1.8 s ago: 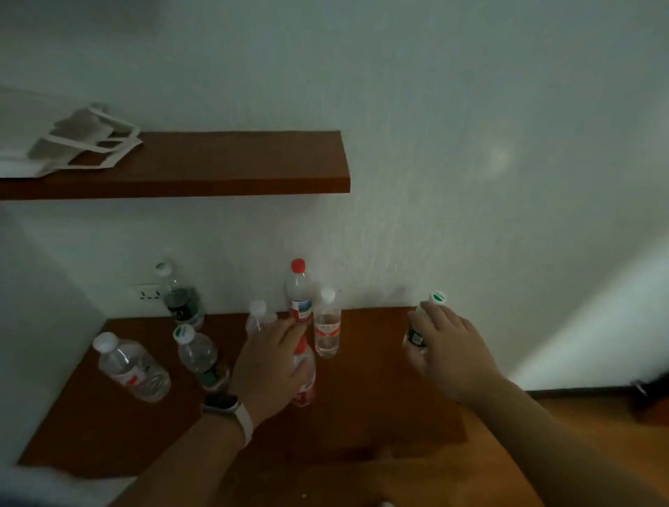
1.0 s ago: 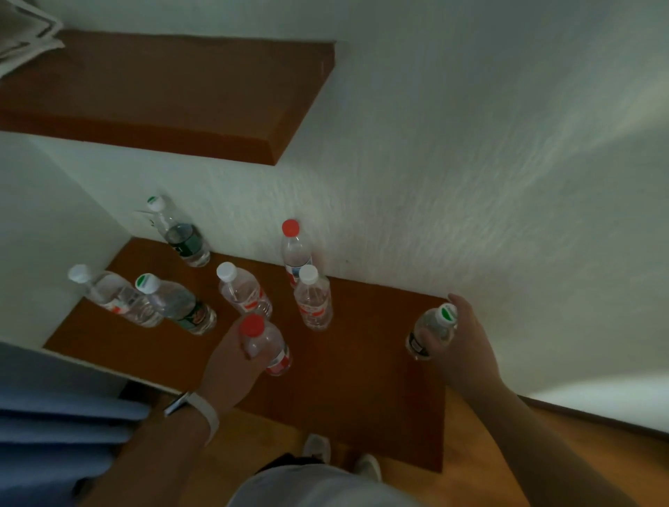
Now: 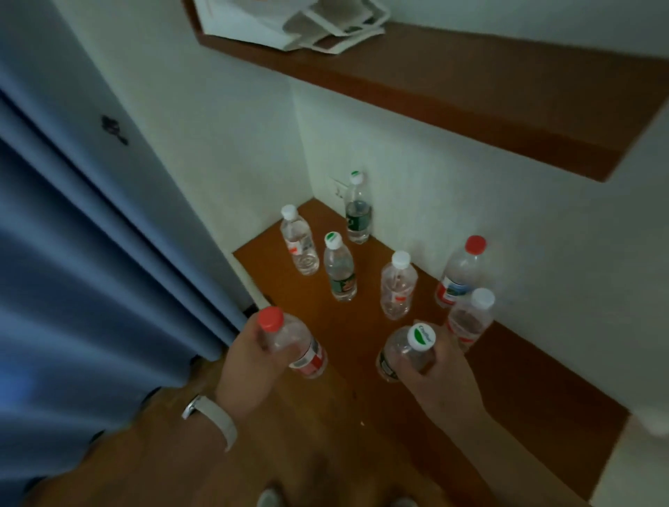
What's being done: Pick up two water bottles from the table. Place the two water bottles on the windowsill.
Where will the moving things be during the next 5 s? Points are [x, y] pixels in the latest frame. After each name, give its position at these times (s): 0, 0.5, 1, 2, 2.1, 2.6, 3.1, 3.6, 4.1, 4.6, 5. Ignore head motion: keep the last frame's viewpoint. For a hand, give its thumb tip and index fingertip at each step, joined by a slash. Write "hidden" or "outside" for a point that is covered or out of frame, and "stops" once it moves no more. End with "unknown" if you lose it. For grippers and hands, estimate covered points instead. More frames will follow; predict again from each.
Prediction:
red-capped water bottle: [294, 342] [66, 389] outside outside outside outside outside outside outside outside hidden
green-label water bottle: [406, 351] [199, 355] outside outside outside outside outside outside outside outside outside
left hand: [305, 343]/[293, 320] [68, 392]/[43, 371] outside outside outside outside outside unknown
right hand: [390, 358]/[413, 326] [171, 366]/[193, 326] outside outside outside outside outside outside outside outside outside

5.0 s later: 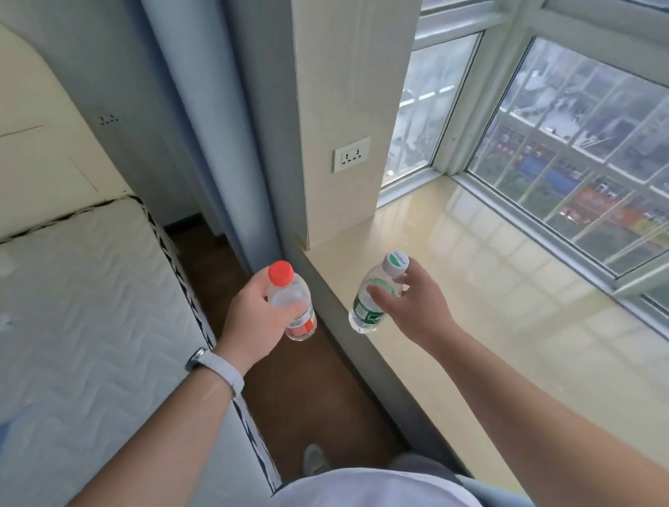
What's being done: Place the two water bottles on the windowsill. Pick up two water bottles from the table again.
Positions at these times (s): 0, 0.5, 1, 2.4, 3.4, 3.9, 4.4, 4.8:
red-capped water bottle: [292, 302] [349, 229] [402, 186] [446, 194] [443, 177] hidden hidden hidden
green-label water bottle: [376, 294] [418, 256] [456, 239] [472, 253] [473, 255] [473, 255] hidden hidden
left hand: [302, 294]/[299, 282] [360, 231]/[354, 219] [406, 197]/[407, 183] [444, 209]/[453, 201] [502, 281]/[535, 282] outside outside unknown
right hand: [372, 287]/[381, 266] [415, 239]/[425, 227] [455, 222]/[464, 219] [477, 234]/[492, 238] [502, 313]/[530, 343] outside outside unknown

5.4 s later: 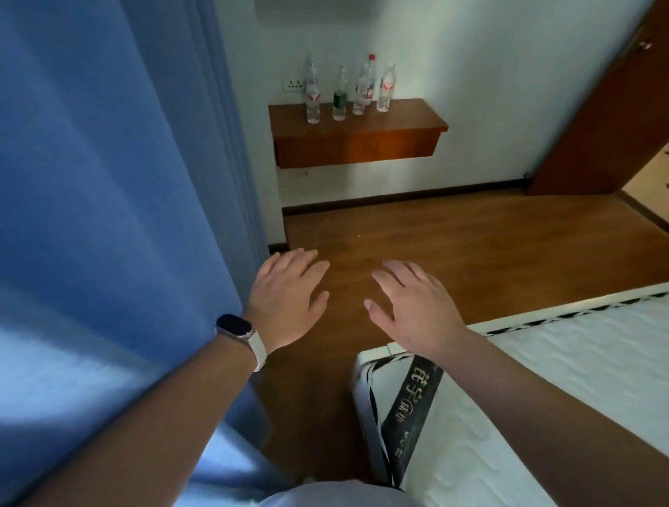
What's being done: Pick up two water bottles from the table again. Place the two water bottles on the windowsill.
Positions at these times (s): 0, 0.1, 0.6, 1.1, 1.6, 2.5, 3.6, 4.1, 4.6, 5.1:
white-capped clear water bottle: [313, 99] [313, 99] [313, 99] [313, 99] [313, 99] [313, 99] [313, 105] [314, 99] [304, 100] [294, 105]
green-label water bottle: [340, 95] [340, 95] [340, 95] [340, 95] [340, 95] [340, 95] [341, 97] [339, 101] [325, 98] [305, 102]
left hand: [328, 289]/[327, 258] [319, 273]/[319, 244] [320, 201]/[320, 183] [325, 147]/[325, 133] [314, 111]/[316, 102] [317, 77]/[318, 70] [321, 84]/[315, 76] [321, 82]/[314, 67] [316, 78]/[307, 71] [307, 83]/[295, 68]
right hand: [369, 299]/[374, 272] [359, 283]/[365, 258] [344, 211]/[348, 198] [348, 146]/[352, 139] [332, 115]/[338, 109] [334, 72]/[340, 68] [338, 78]/[343, 73] [334, 83]/[338, 77] [325, 79]/[323, 74] [312, 83]/[302, 77]

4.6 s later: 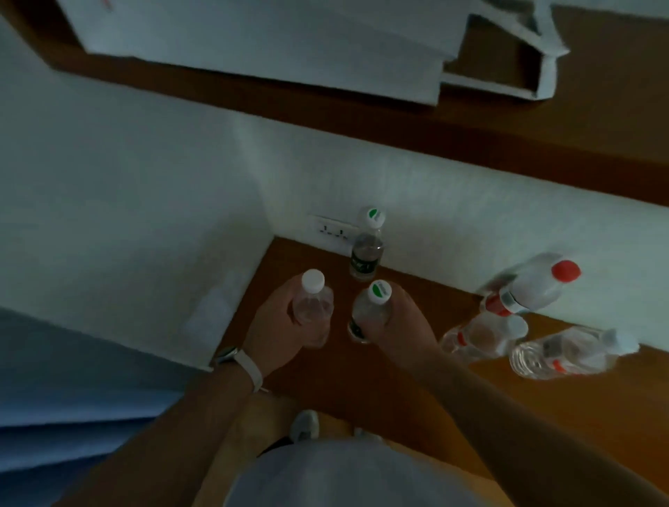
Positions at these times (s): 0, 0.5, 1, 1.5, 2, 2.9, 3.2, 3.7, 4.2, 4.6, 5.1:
white-capped clear water bottle: [313, 307] [205, 413] outside hidden hidden hidden hidden hidden hidden hidden hidden
green-label water bottle: [369, 312] [283, 354] outside outside hidden hidden hidden hidden hidden hidden hidden
left hand: [328, 318]/[318, 282] [226, 419]/[181, 395] outside unknown
right hand: [360, 318]/[371, 287] [277, 376]/[272, 329] outside unknown

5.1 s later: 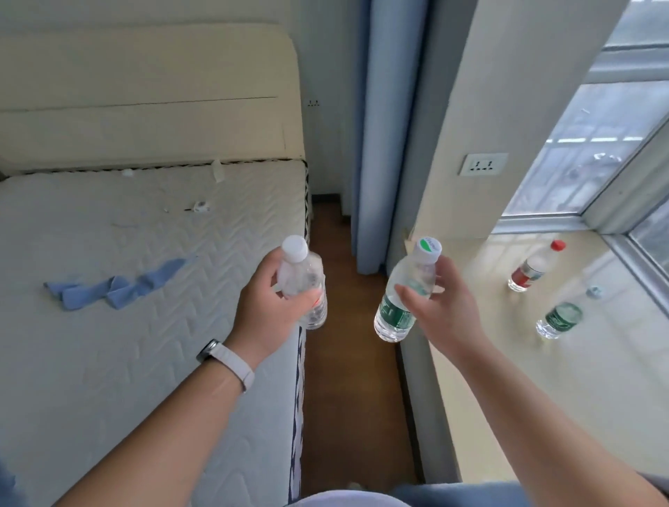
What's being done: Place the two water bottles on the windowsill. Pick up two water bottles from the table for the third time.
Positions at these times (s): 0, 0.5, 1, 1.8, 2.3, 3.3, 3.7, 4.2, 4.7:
white-capped clear water bottle: [303, 283] [426, 229] [493, 213] [543, 271] [532, 288] [539, 279] [539, 279] hidden hidden
green-label water bottle: [406, 292] [505, 271] [552, 269] [587, 348] [566, 353] [561, 334] [561, 334] hidden hidden
left hand: [320, 292]/[304, 254] [435, 237]/[434, 208] [496, 227]/[505, 203] [540, 281]/[555, 265] [526, 296]/[541, 284] [562, 299]/[599, 311] [537, 375]/[578, 415] outside outside
right hand: [398, 288]/[416, 263] [500, 263]/[527, 249] [541, 268]/[569, 265] [576, 340]/[602, 343] [558, 343]/[579, 353] [582, 326]/[606, 367] [517, 403]/[533, 453] outside outside

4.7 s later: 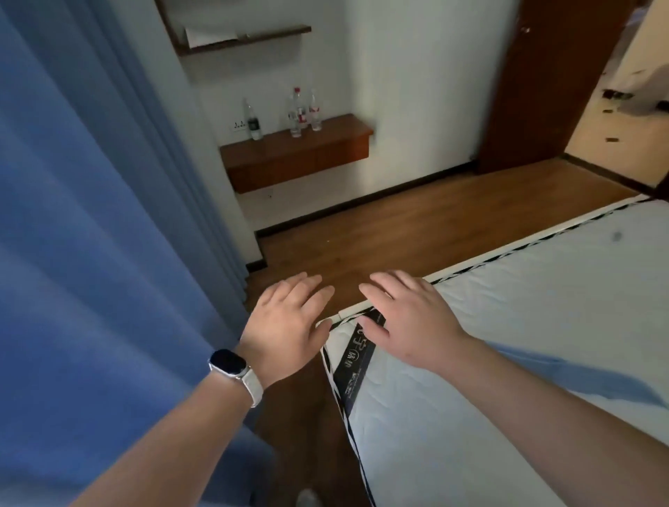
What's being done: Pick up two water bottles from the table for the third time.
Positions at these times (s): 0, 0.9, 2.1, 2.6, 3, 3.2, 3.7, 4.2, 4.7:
left hand: [327, 321]/[326, 290] [218, 219]/[219, 199] [244, 137]/[245, 128] [251, 120]/[254, 113] [254, 109]/[257, 103] [255, 107]/[258, 101] [270, 102]/[272, 96] [287, 95]/[287, 93] [294, 102]/[290, 102]
right hand: [365, 318]/[370, 294] [242, 212]/[250, 199] [263, 129]/[269, 124] [265, 112]/[273, 109] [265, 103]/[274, 101] [270, 100]/[278, 97] [286, 94]/[292, 93] [305, 85]/[308, 84] [308, 95]/[316, 91]

